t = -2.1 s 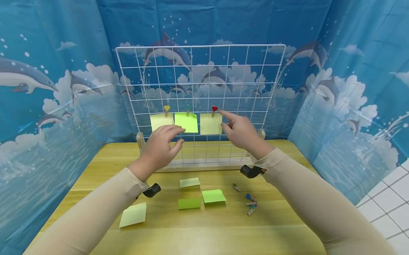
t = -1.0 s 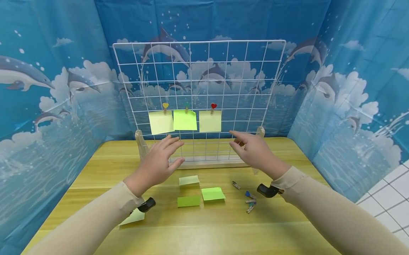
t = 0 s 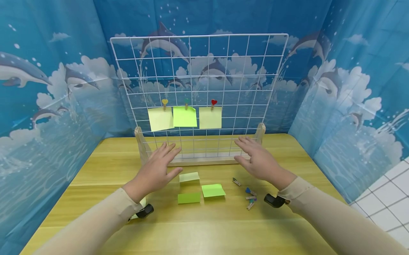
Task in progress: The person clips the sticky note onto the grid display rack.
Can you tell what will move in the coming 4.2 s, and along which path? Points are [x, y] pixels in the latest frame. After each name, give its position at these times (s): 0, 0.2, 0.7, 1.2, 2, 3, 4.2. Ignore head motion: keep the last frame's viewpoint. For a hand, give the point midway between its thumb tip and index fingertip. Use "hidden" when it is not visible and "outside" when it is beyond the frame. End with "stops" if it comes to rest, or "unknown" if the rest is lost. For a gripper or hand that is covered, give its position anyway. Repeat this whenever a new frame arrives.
right hand: [241, 149] [241, 154] [241, 164] [240, 168] [239, 175] [240, 179] [240, 181]

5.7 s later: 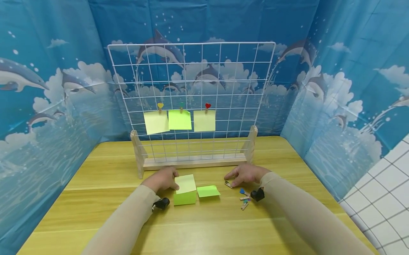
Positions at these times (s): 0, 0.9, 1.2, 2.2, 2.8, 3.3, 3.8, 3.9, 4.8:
pale yellow sticky note: [185, 183] [185, 184] [186, 184] [196, 169] [217, 149] [229, 133] [231, 124] [230, 123] [228, 120]
left hand: [185, 183] [185, 180] [185, 179] [196, 162] [217, 140] [227, 122] [229, 111] [227, 110] [224, 106]

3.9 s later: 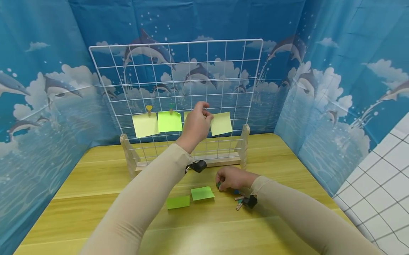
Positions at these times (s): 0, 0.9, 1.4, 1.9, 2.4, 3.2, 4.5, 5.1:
dark green heart clothespin: [219, 185] [223, 179] [225, 163] [230, 131] [231, 113] [231, 107] [227, 104] [227, 104]
right hand: [225, 187] [228, 178] [231, 161] [239, 129] [240, 114] [240, 107] [234, 104] [236, 103]

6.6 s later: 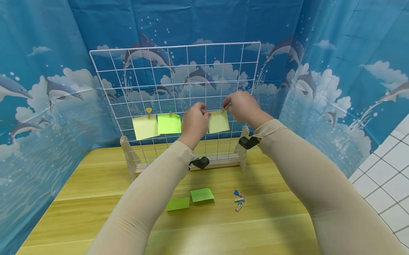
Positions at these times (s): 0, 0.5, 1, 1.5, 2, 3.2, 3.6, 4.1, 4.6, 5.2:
left hand: [214, 109] [215, 109] [214, 109] [214, 109] [214, 108] [201, 140] [182, 164] [152, 184] [140, 195] [133, 208]
right hand: [230, 107] [229, 106] [228, 105] [227, 105] [228, 104] [246, 124] [243, 141] [240, 170] [239, 178] [239, 185]

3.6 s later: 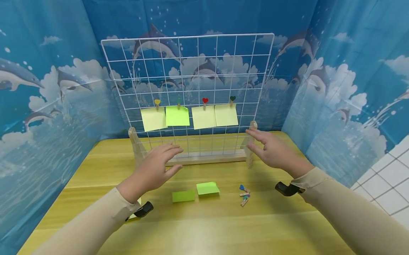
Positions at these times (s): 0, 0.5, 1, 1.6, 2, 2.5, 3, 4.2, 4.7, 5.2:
left hand: [190, 158] [160, 177] [147, 187] [140, 199] [137, 205] [136, 206] [135, 207] [135, 207] [133, 206] [138, 194]
right hand: [252, 137] [247, 166] [246, 174] [246, 181] [247, 189] [249, 189] stops

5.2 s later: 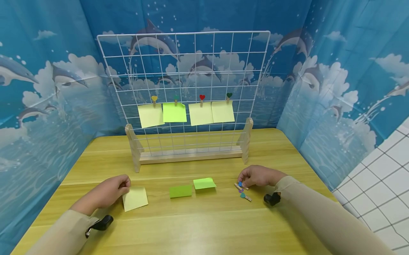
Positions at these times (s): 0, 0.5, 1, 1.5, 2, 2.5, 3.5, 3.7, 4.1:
pale yellow sticky note: [135, 199] [151, 178] [164, 159] [172, 152] [174, 147] stops
left hand: [135, 190] [151, 169] [166, 153] [175, 144] [176, 138] stops

